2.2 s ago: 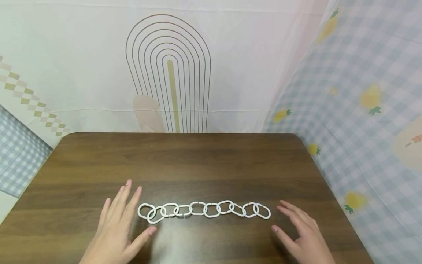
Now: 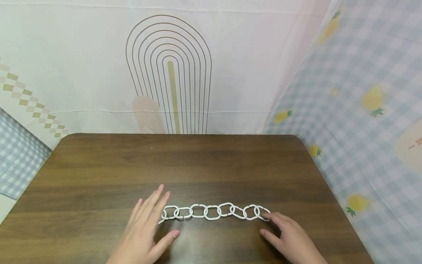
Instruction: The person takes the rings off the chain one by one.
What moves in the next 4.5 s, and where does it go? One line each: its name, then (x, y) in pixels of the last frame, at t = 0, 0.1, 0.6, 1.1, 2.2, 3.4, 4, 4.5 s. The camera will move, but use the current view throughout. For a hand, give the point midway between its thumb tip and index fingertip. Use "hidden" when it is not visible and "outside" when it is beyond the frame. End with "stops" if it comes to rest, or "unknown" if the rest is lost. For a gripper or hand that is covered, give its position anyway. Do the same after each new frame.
white plastic oval ring: (262, 213) (262, 213) (262, 213) (262, 213) (262, 223) stops
left hand: (176, 210) (177, 210) (181, 212) (189, 215) (213, 217) (232, 228) (243, 230) (247, 231)
right hand: (261, 223) (261, 223) (260, 220) (260, 222) (259, 227) stops

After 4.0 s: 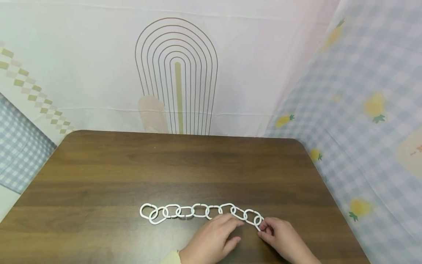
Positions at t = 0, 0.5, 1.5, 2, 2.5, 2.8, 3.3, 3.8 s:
left hand: (244, 230) (248, 231) (257, 231) (256, 231) (255, 234) stops
right hand: (260, 232) (261, 231) (259, 226) (259, 224) (260, 223) (262, 222) stops

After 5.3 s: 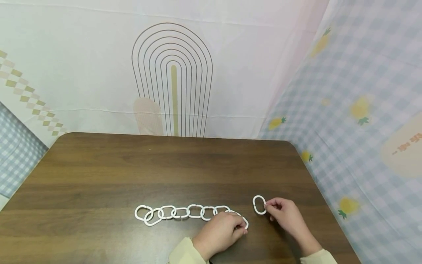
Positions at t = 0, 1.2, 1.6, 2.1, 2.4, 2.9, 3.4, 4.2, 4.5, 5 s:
white plastic oval ring: (260, 205) (260, 198) (260, 197) (259, 196) (259, 197) (259, 197) (247, 199) (235, 198) stops
left hand: (247, 231) (246, 231) (245, 231) (244, 229) (245, 228) (246, 229) (246, 230) (245, 228) (244, 227) (242, 223)
right hand: (267, 206) (267, 201) (268, 202) (268, 201) (268, 201) (268, 200) (255, 201) (242, 201) (242, 205) (241, 210)

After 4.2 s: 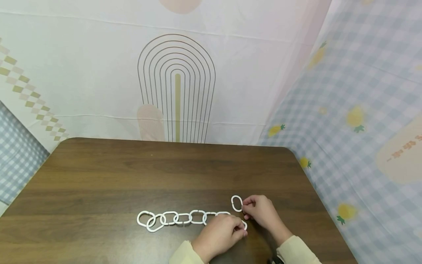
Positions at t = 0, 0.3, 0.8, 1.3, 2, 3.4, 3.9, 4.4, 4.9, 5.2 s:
left hand: (247, 233) (246, 232) (244, 229) (244, 226) (245, 225) (235, 213) (232, 212) stops
right hand: (243, 207) (244, 210) (243, 215) (241, 223) (237, 233) (239, 223) (239, 222) (239, 221) (234, 224) (234, 225)

